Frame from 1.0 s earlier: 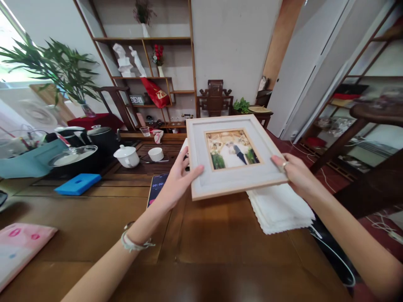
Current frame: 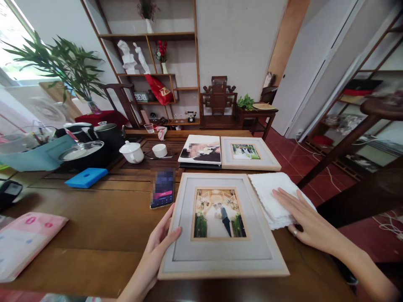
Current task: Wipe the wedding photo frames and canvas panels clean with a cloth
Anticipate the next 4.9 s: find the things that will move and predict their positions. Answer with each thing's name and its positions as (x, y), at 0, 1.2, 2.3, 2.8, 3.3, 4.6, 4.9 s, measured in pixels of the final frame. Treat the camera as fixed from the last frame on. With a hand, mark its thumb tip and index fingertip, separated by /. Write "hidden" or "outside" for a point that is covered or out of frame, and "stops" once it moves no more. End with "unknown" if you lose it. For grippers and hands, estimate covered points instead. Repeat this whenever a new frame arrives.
light wooden wedding photo frame: (220, 216) (225, 213) stops
folded white cloth: (280, 198) (280, 191) (283, 196) (286, 183) (255, 190) (245, 187) (246, 187)
smartphone with lit screen: (163, 188) (163, 188) (163, 186) (153, 190) stops
left hand: (180, 223)/(173, 205) (193, 222)/(189, 205) (171, 187)/(156, 174) (196, 188)/(191, 181) (197, 189)/(194, 178) (202, 202)/(205, 186) (199, 210)/(207, 195)
right hand: (292, 219)/(277, 195) (298, 203)/(284, 185) (296, 218)/(275, 196) (295, 201)/(289, 188) (270, 205)/(258, 192) (254, 200)/(241, 194) (256, 203)/(241, 192)

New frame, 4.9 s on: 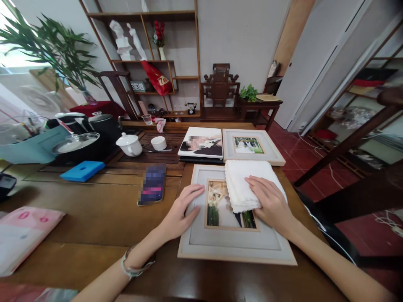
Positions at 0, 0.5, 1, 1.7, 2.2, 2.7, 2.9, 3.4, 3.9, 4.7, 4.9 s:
folded white cloth: (252, 184) (248, 193) (242, 218) (231, 247) (243, 183) (236, 221) (241, 188) (265, 237) (252, 175) (237, 199) (225, 234)
right hand: (259, 199)/(244, 187) (258, 213)/(234, 197) (261, 231)/(234, 222) (262, 273)/(225, 251) (254, 206)/(235, 191) (256, 239)/(230, 226) (257, 201)/(237, 192) (290, 263)/(249, 236) (255, 191)/(239, 172) (241, 225)/(226, 202) (234, 266)/(212, 232)

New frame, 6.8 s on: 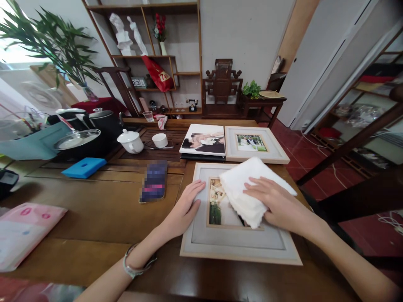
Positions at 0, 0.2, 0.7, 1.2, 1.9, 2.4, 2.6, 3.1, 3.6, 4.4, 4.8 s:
folded white cloth: (253, 188) (245, 234) (263, 175) (254, 238) (257, 201) (250, 192) (256, 175) (235, 229) (268, 209) (270, 187) (257, 241)
right hand: (268, 207)/(244, 195) (270, 247)/(236, 237) (271, 193)/(253, 180) (272, 253)/(239, 239) (269, 219)/(247, 207) (262, 204)/(243, 192) (264, 191)/(248, 176) (251, 244)/(226, 222) (286, 228)/(252, 209) (279, 204)/(260, 186) (274, 259)/(246, 239)

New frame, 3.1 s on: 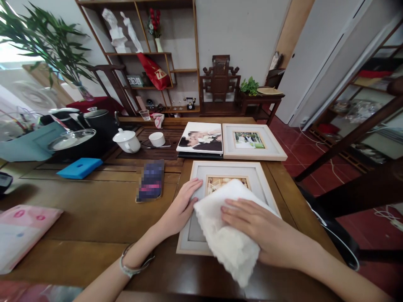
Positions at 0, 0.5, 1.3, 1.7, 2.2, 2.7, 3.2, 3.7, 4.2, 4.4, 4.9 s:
folded white cloth: (232, 226) (265, 206) (267, 184) (254, 238) (259, 180) (254, 220) (250, 191) (246, 199) (225, 237) (238, 242) (259, 177)
right hand: (248, 241)/(223, 220) (283, 224)/(249, 206) (276, 200)/(257, 183) (271, 256)/(243, 236) (266, 201)/(244, 180) (275, 237)/(238, 214) (257, 213)/(236, 190) (261, 217)/(237, 200) (241, 269)/(212, 237) (276, 270)/(229, 248) (265, 196)/(246, 178)

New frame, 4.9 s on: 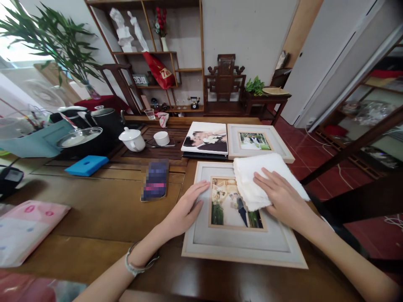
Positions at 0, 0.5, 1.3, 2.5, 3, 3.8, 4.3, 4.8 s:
folded white cloth: (266, 180) (257, 229) (224, 172) (272, 172) (264, 246) (257, 255) (263, 176) (247, 245)
right hand: (271, 199)/(252, 180) (279, 241)/(244, 228) (241, 188)/(215, 179) (279, 189)/(262, 170) (289, 277)/(246, 239) (283, 281)/(241, 252) (272, 192)/(253, 177) (268, 269)/(240, 256)

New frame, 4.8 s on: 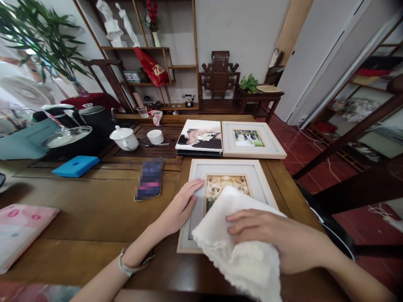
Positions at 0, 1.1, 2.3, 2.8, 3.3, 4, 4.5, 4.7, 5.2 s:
folded white cloth: (241, 238) (270, 205) (252, 177) (251, 220) (237, 202) (257, 166) (212, 170) (231, 171) (260, 237)
right hand: (259, 260)/(233, 249) (293, 224)/(255, 205) (259, 198)/(238, 181) (269, 238)/(234, 215) (234, 228)/(221, 203) (269, 184)/(249, 167) (221, 186)/(200, 174) (246, 188)/(221, 180) (286, 258)/(244, 236)

